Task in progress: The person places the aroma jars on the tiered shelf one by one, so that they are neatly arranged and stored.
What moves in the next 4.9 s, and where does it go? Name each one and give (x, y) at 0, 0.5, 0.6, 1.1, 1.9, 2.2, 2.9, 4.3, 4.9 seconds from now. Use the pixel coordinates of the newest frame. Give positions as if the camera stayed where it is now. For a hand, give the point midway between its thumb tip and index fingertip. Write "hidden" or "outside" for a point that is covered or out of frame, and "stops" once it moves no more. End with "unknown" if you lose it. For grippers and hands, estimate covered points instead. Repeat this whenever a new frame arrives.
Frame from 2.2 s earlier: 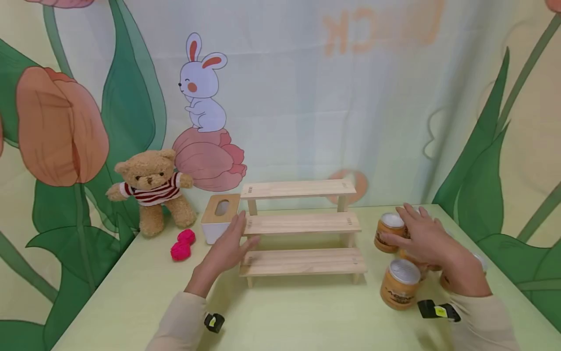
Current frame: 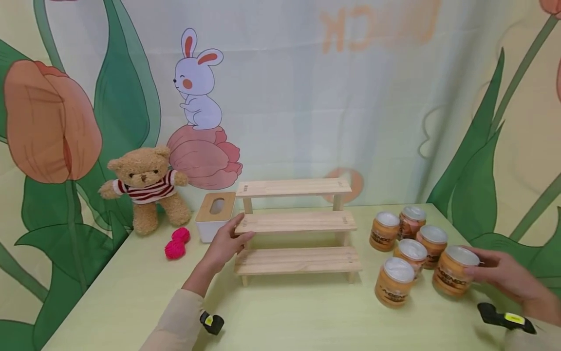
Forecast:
orange aroma jar: (455, 271) (474, 251) (467, 252) (428, 234) (357, 216) (327, 204) (288, 188) (269, 171) (269, 171)
right hand: (448, 251) (462, 234) (456, 229) (418, 217) (352, 203) (322, 192) (284, 178) (274, 164) (284, 169)

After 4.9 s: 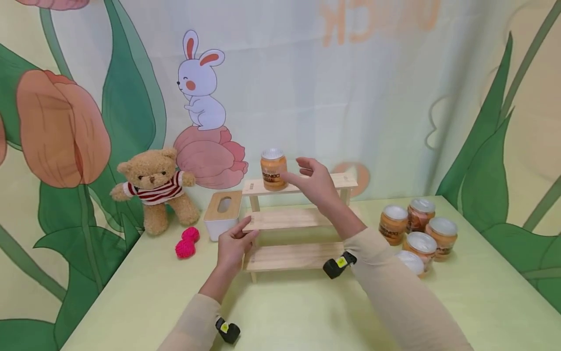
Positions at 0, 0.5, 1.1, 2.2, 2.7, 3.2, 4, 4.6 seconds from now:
orange aroma jar: (441, 238) (441, 238) (441, 238) (441, 238) (439, 235) (442, 238) (454, 211) (395, 210)
right hand: (289, 166) (328, 188) (381, 199) (429, 214) (429, 224) (432, 227) (441, 200) (389, 194)

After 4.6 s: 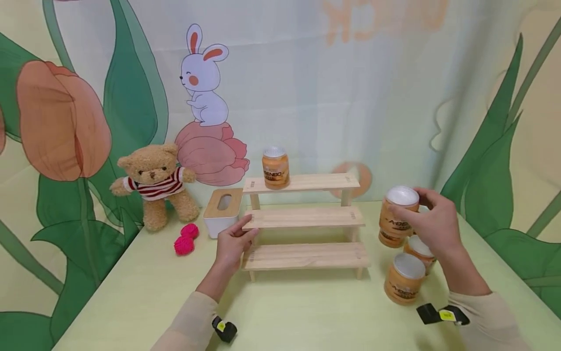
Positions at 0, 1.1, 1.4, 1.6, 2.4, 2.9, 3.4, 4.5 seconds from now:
orange aroma jar: (400, 212) (337, 183) (331, 177) (328, 173) (324, 167) stops
right hand: (392, 196) (329, 170) (324, 166) (320, 161) (319, 154) (337, 159) (378, 181) (407, 243)

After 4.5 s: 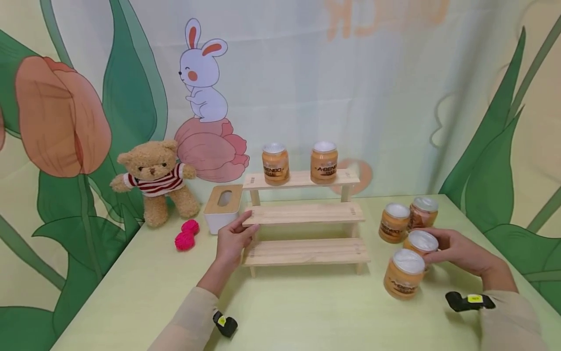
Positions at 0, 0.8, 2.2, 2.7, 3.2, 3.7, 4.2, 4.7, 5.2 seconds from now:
orange aroma jar: (421, 247) (427, 238) (354, 219) (311, 219) (290, 209) (284, 201) stops
right hand: (407, 239) (415, 226) (346, 206) (304, 206) (283, 196) (283, 190) (281, 191) (297, 197) (319, 210)

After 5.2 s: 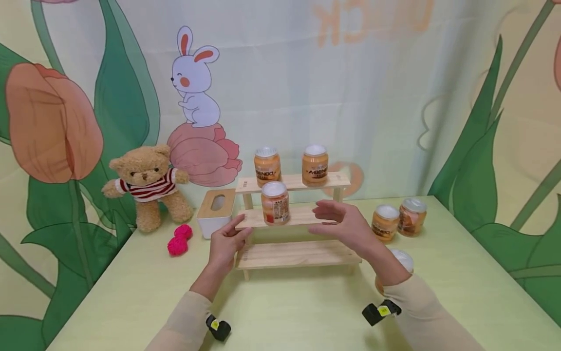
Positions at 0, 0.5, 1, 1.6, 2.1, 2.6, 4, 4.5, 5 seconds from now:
orange aroma jar: (399, 265) (399, 265) (399, 265) (393, 272) (392, 271) (389, 263) (329, 220) (323, 208) (318, 201)
right hand: (310, 211) (339, 225) (374, 240) (386, 256) (383, 256) (380, 248) (324, 207) (321, 195) (319, 191)

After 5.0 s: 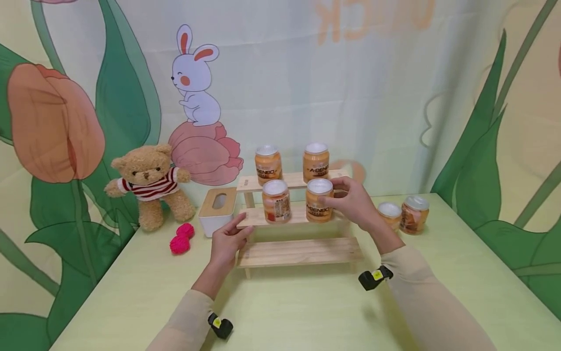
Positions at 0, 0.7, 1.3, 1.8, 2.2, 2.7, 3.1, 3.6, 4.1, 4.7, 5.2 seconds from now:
orange aroma jar: (414, 214) (414, 214) (414, 214) (414, 214) (414, 214) (414, 214) (412, 215) (412, 214) (413, 218) (416, 216) (417, 199)
right hand: (320, 190) (321, 189) (340, 192) (367, 186) (399, 184) (411, 196) (404, 200) (405, 201) (402, 201) (406, 199) (408, 185)

